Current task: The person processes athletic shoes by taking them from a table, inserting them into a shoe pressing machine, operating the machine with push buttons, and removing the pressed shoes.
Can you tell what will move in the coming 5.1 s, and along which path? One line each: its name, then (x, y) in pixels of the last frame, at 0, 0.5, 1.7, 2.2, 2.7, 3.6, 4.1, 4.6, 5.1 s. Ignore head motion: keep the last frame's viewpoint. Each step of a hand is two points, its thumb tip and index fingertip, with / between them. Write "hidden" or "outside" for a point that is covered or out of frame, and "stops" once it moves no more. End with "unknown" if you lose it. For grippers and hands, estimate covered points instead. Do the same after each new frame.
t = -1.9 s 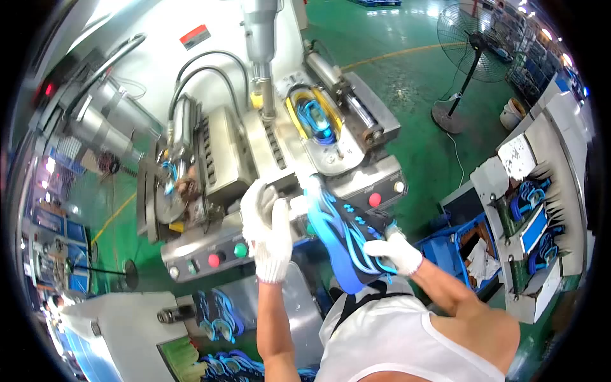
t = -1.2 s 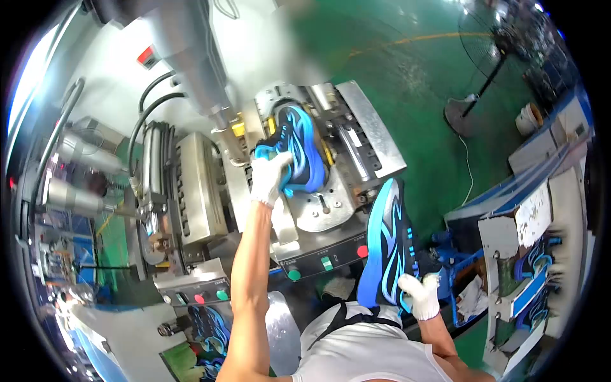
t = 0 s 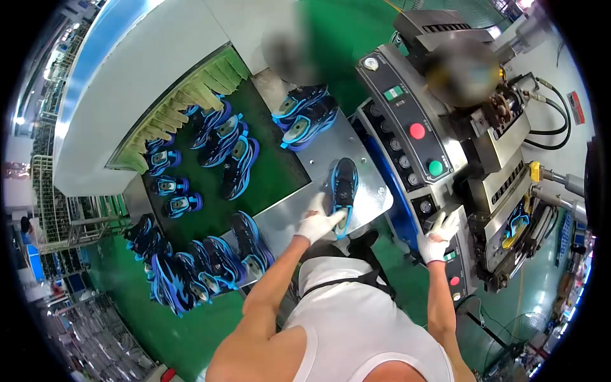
black and blue sneaker: (344, 193) (346, 193) (346, 193) (346, 193) (346, 193) (346, 193) (346, 193) (345, 174) (391, 303)
black and blue sneaker: (478, 59) (478, 59) (478, 59) (478, 85) (479, 84) (335, 179) (317, 173) (320, 170) (398, 287)
black and blue sneaker: (241, 167) (243, 158) (499, 213) (501, 217) (500, 128) (471, 79) (485, 82) stops
left hand: (340, 215)/(319, 194) (237, 158)/(230, 160) (487, 108)/(493, 99) (478, 92)/(478, 70) (452, 93)/(452, 60) (333, 207)/(304, 189) (324, 199)/(308, 183) (320, 195)/(304, 176) (366, 279)/(359, 252)
right hand: (427, 234)/(447, 213) (382, 222)/(402, 203) (498, 243)/(500, 217) (504, 243)/(502, 221) (505, 142)/(500, 140) (466, 63)/(470, 70) (392, 172)/(417, 147) (335, 188)/(351, 184) (388, 317)/(395, 314)

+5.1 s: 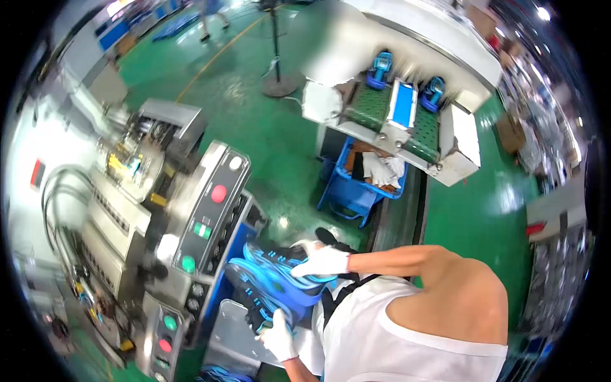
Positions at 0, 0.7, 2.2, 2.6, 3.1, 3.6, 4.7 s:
black and blue sneaker: (284, 270) (429, 129) hidden hidden (442, 66) (442, 66) hidden
black and blue sneaker: (129, 154) (129, 154) (129, 154) (129, 154) (129, 154) (182, 114) (268, 277)
black and blue sneaker: (258, 296) (377, 101) hidden hidden (400, 52) (400, 52) hidden
black and blue sneaker: hidden hidden (348, 381) (227, 327) (265, 98) (287, 83) (178, 103)
left hand: (277, 313)/(263, 327) (385, 107)/(369, 91) outside (254, 299)/(249, 304) (180, 92)/(165, 95) (183, 96)/(171, 106) (276, 284)/(265, 306)
right hand: (294, 273)/(297, 244) (430, 117)/(445, 112) (282, 302)/(261, 296) (273, 290)/(244, 298) (291, 93)/(278, 98) (309, 85)/(307, 88) (177, 109)/(183, 104)

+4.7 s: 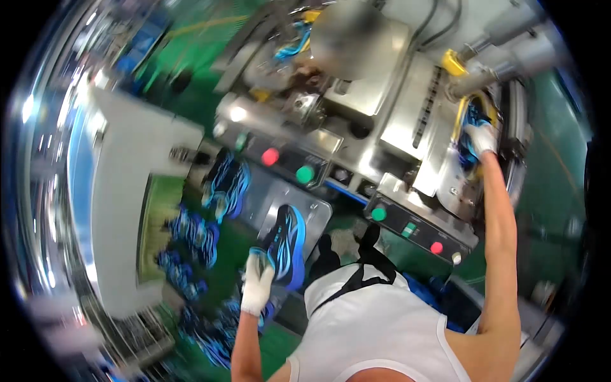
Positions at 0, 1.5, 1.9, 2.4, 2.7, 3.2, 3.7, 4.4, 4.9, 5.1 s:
black and blue sneaker: (284, 246) (289, 224) stops
black and blue sneaker: (296, 40) (296, 40) (296, 40) (296, 40) (296, 40) (296, 40) (300, 42) (237, 234) (257, 234) (254, 233)
black and blue sneaker: (473, 134) (493, 129) stops
black and blue sneaker: (205, 241) (211, 257) (270, 237) (377, 179) (366, 178) (368, 162) (374, 165) (310, 58) (278, 72) (227, 104)
left hand: (270, 269)/(256, 252) (210, 262)/(204, 257) (241, 203)/(219, 182) (279, 132)/(271, 108) (267, 120)/(260, 100) (301, 72)/(292, 52) (299, 39)/(281, 27) (238, 247)/(223, 244) (274, 251)/(259, 251) (271, 249)/(256, 248)
right hand: (466, 128)/(473, 133) (232, 271)/(223, 246) (275, 246)/(292, 240) (394, 211)/(392, 175) (386, 214)/(387, 185) (373, 201)/(383, 161) (376, 203)/(387, 176) (305, 51)/(314, 49) (275, 57)/(284, 44) (284, 176)/(271, 147)

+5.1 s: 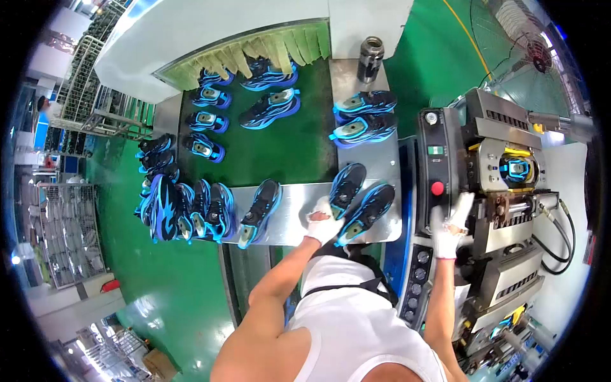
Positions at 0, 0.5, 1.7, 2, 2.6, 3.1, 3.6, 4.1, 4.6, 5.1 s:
black and blue sneaker: (366, 214) (366, 209) outside outside hidden hidden hidden outside stops
black and blue sneaker: (346, 189) (330, 185) outside outside hidden hidden hidden outside stops
black and blue sneaker: (503, 327) (503, 327) (503, 327) (503, 327) (503, 327) (503, 327) (503, 327) (503, 327) (488, 315) (497, 331)
black and blue sneaker: (203, 147) (203, 147) (203, 147) (203, 147) (203, 147) (205, 139) (360, 176) (417, 361) (389, 373) (474, 355)
left hand: (343, 218)/(330, 199) (319, 207)/(304, 184) outside outside (232, 129)/(221, 118) (198, 129)/(198, 128) (365, 219)/(363, 208) (487, 341)/(504, 332) (489, 325)/(504, 307) (495, 334)/(512, 320)
right hand: (442, 209)/(469, 192) (352, 211)/(378, 213) outside outside (355, 309)/(373, 310) (360, 285)/(373, 279) (346, 217)/(359, 202) (408, 381)/(403, 377) outside (471, 370)/(469, 364)

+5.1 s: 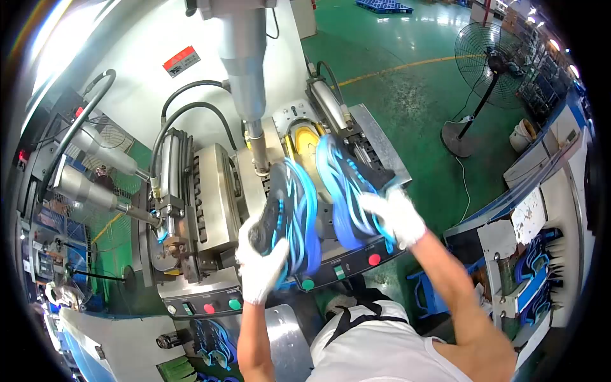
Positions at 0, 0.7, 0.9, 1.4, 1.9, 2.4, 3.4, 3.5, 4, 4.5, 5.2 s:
black and blue sneaker: (289, 222) (273, 351) (273, 352) (273, 352) (273, 352) (273, 352) (273, 352) (273, 352) (264, 352) (318, 351) (518, 330)
black and blue sneaker: (351, 191) (311, 166) stops
black and blue sneaker: outside outside outside outside outside outside outside outside outside (288, 355) (511, 283)
left hand: (283, 242)/(262, 219) (278, 355)/(259, 360) (254, 342)/(233, 341) (152, 13)/outside (150, 6)/outside (146, 15)/(138, 8) outside outside outside (291, 370)/(277, 363) (505, 297)/(513, 278)
right hand: (363, 202)/(362, 198) (300, 155)/(320, 143) (264, 106)/(283, 78) (220, 84)/(229, 76) (231, 83)/(230, 75) (239, 99)/(233, 78) (314, 298)/(293, 280) (303, 323)/(280, 306) (272, 366)/(269, 348) (324, 367)/(330, 358) (510, 341)/(519, 341)

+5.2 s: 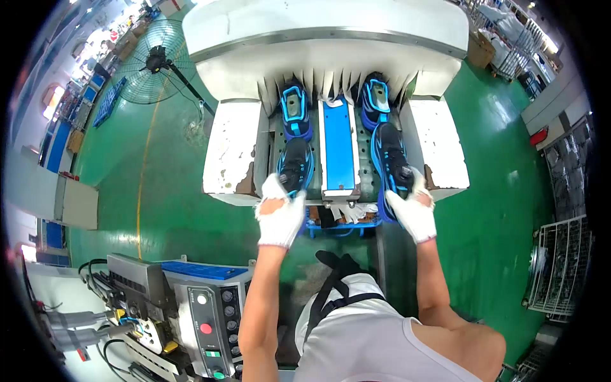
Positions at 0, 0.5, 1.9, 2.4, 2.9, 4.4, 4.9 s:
left hand: (298, 194)/(276, 177) (307, 182)/(268, 159) outside outside outside outside outside
right hand: (391, 194)/(414, 168) (389, 183)/(420, 150) outside outside outside outside outside

